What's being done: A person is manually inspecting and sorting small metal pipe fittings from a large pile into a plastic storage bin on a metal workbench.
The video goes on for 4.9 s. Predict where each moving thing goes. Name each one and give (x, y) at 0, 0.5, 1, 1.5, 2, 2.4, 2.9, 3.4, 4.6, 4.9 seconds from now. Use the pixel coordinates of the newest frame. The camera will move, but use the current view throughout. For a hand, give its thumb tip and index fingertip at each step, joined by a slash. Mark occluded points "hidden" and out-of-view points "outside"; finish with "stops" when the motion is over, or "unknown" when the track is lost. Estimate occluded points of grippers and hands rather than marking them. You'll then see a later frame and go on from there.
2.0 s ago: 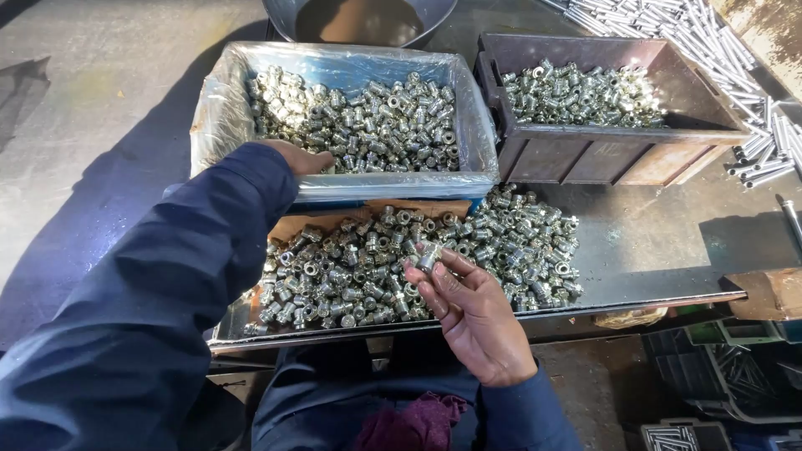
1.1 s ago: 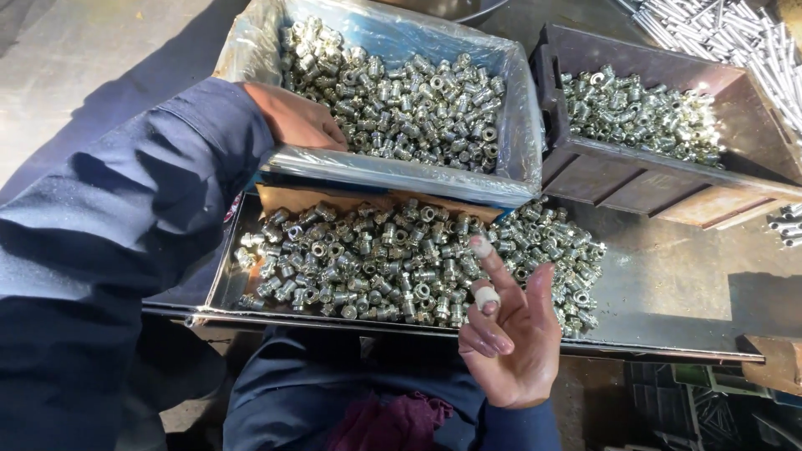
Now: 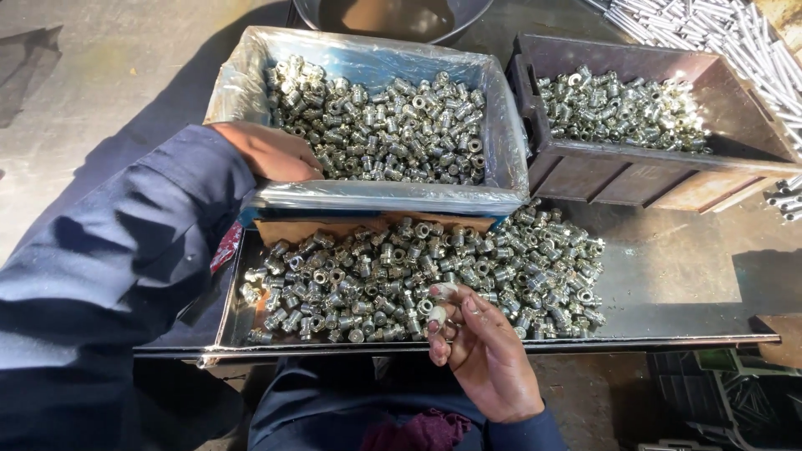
handful of metal pipe fittings: hidden (338, 126) (373, 233) (386, 283) (402, 302) (413, 286) (413, 285) (419, 284) (371, 259) (392, 283)
small metal pipe fitting: hidden hidden (404, 256) (433, 271) (443, 296) (443, 285) (444, 284) (447, 284) hidden hidden
left hand: (320, 179)/(324, 182) (348, 84)/(340, 125) (351, 188)/(387, 218) (424, 293)/(418, 260) (435, 320)/(428, 273) (416, 300)/(422, 262) (426, 301)/(424, 263) (417, 290)/(422, 262) (396, 244)/(403, 245) (383, 252)/(409, 239)
right hand: (468, 301)/(436, 288) (395, 237)/(382, 199) (398, 263)/(417, 259) (425, 293)/(443, 251) (428, 314)/(441, 281) (432, 307)/(441, 267) (437, 305)/(448, 271) (452, 299)/(455, 266) (450, 269)/(460, 237) (397, 305)/(412, 258)

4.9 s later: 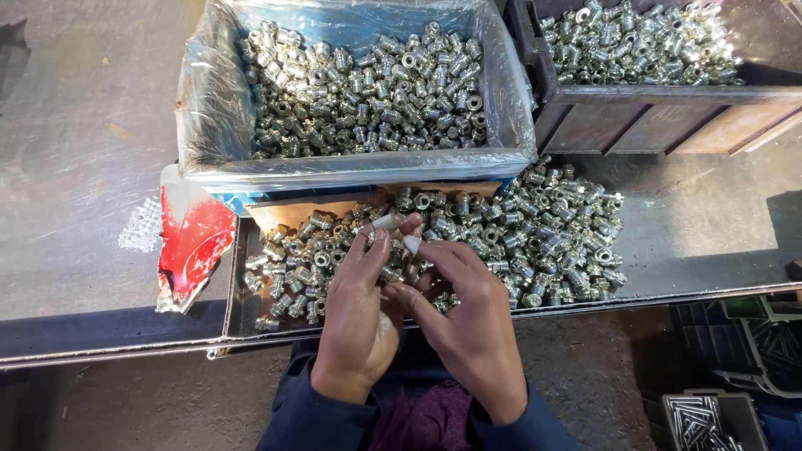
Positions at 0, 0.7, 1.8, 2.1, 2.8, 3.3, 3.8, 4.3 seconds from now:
handful of metal pipe fittings: (392, 266) (388, 259) (423, 284) (429, 279) (427, 281) (423, 281) (420, 265) hidden
small metal pipe fitting: hidden (440, 256) (447, 270) (457, 275) (452, 274) (447, 277) (440, 259) hidden
left hand: (380, 234)/(407, 217) (392, 251)/(403, 218) (444, 301)/(427, 262) (430, 293)/(428, 254) (419, 289)/(426, 251) (419, 295)/(427, 259) (414, 270)/(417, 243) (399, 244)/(393, 199)
right hand: (400, 288)/(412, 238) (448, 268)/(437, 252) (443, 292)/(456, 249) (455, 295)/(459, 253) (455, 294)/(457, 250) (447, 298)/(451, 258) (454, 269)/(447, 241) (402, 311)/(405, 280)

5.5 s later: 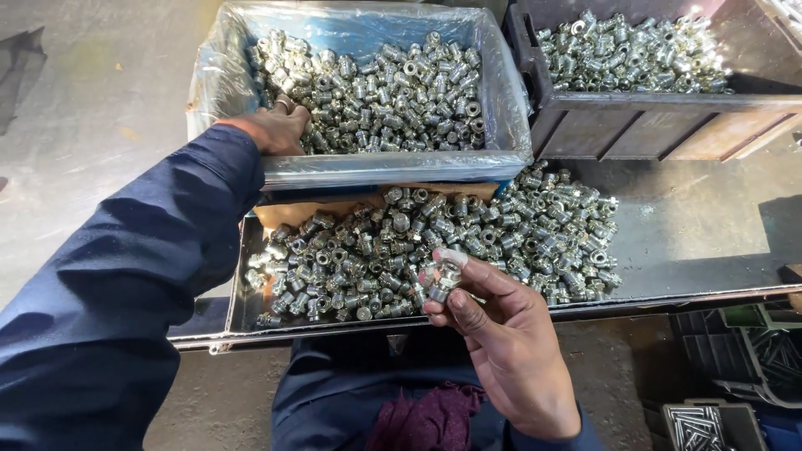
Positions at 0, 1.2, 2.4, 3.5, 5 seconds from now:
small metal pipe fitting: (440, 281) (448, 228) hidden hidden hidden
handful of metal pipe fittings: hidden hidden hidden (382, 236) (429, 263)
small metal pipe fitting: hidden hidden hidden (439, 240) (456, 259)
left hand: (306, 162)/(305, 128) (321, 163)/(332, 163) (317, 160)/(327, 172) (392, 228)/(404, 216) (426, 273)/(421, 250)
right hand: (454, 299)/(444, 256) (468, 264)/(458, 234) (457, 253)/(437, 236) (440, 248)/(437, 236) (458, 277)/(458, 244)

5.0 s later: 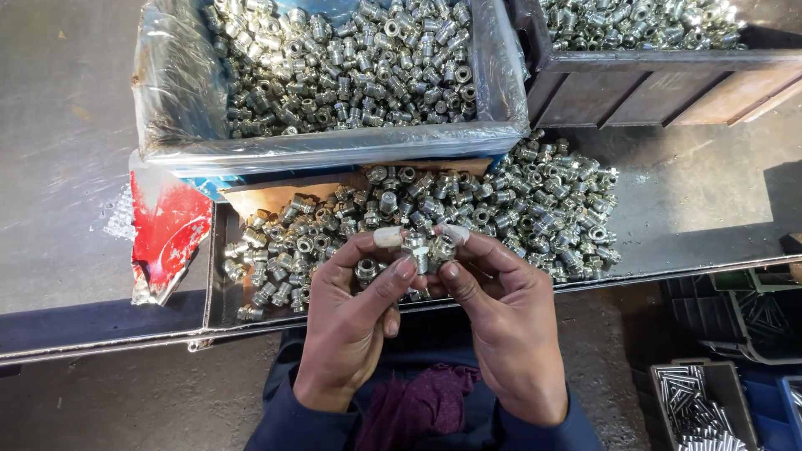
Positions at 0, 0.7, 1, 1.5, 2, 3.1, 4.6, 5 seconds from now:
handful of metal pipe fittings: (414, 254) (413, 254) (411, 254) (412, 250) (381, 239) (401, 246) (414, 259) (414, 256)
left hand: (410, 266)/(405, 239) (410, 264)/(404, 236) (413, 266)/(405, 240) (405, 252)/(403, 233) (362, 190)/(382, 203) (420, 261)/(422, 208) (406, 268)/(411, 225) (404, 266)/(414, 229)
right hand: (445, 270)/(445, 231) (451, 265)/(452, 230) (442, 269)/(443, 232) (448, 261)/(444, 228) (428, 249)/(442, 196) (427, 271)/(434, 229) (449, 271)/(450, 232) (448, 269)/(449, 227)

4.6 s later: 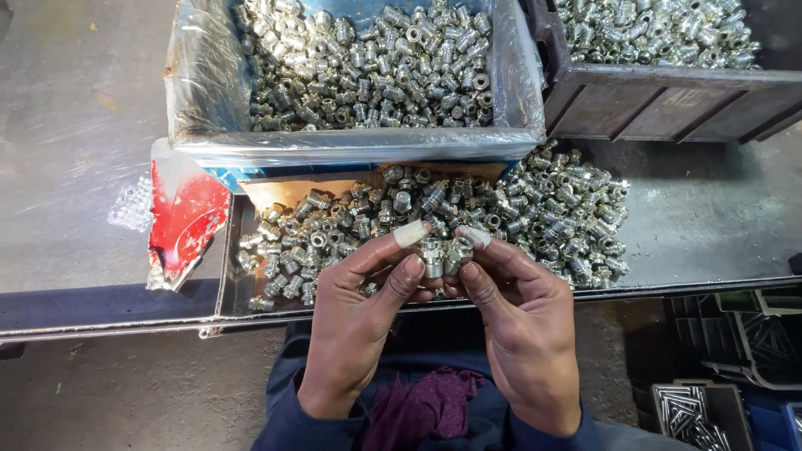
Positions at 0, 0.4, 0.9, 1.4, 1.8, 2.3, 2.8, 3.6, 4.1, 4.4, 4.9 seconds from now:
small metal pipe fitting: hidden hidden hidden hidden (431, 265) (447, 261) (431, 259) (461, 236) hidden hidden hidden
left hand: (424, 264)/(429, 224) (422, 262)/(431, 228) (420, 260)/(428, 238) (411, 229)/(389, 180) (413, 218)/(435, 162) (319, 133)/(310, 92) (332, 84)/(293, 103) (334, 93)/(292, 110) (345, 111)/(338, 123) (329, 139)/(336, 135) (379, 128)/(386, 144)
right hand: (464, 270)/(466, 233) (463, 269)/(464, 228) (460, 265)/(458, 223) (412, 285)/(418, 228) (420, 290)/(425, 246) (461, 273)/(453, 231) (442, 284)/(448, 250) (480, 268)/(473, 237) (487, 278)/(461, 242) (477, 273)/(450, 245) (423, 226)/(420, 175)

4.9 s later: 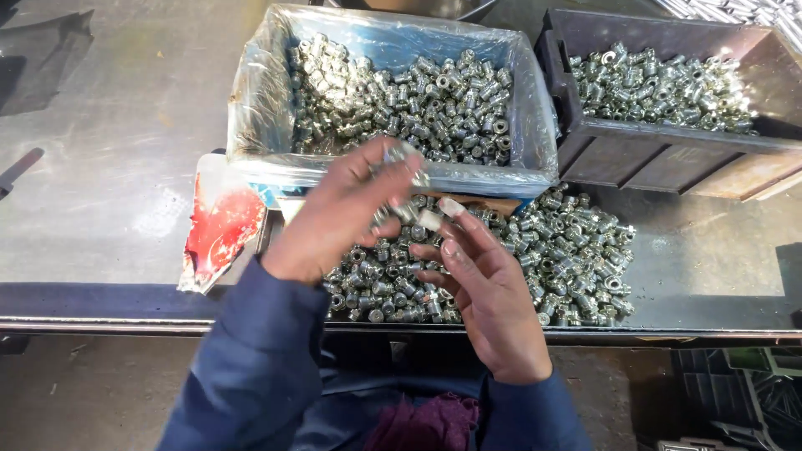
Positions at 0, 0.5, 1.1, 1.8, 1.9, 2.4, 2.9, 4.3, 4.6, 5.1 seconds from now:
handful of metal pipe fittings: (401, 182) (410, 252) (416, 252) (407, 260) (412, 258) (421, 244) (422, 246) (368, 252) (352, 260) (339, 263)
small metal pipe fitting: hidden (467, 258) (466, 249) (443, 254) (445, 251) (461, 241) (461, 243) hidden hidden hidden
left hand: (419, 160)/(420, 173) (419, 234)/(431, 217) (443, 262)/(436, 242) (443, 270)/(427, 242) (441, 271)/(430, 243) (444, 257)/(431, 235) (442, 257)/(433, 237) (379, 242)/(378, 228) (373, 254)/(364, 242) (341, 253)/(352, 246)
right hand: (448, 248)/(446, 204) (450, 266)/(457, 234) (461, 265)/(475, 240) (440, 271)/(459, 243) (439, 271)/(451, 240) (455, 263)/(466, 230) (458, 262)/(467, 230) (410, 393)/(404, 373) (409, 373)/(397, 351) (398, 362)/(392, 341)

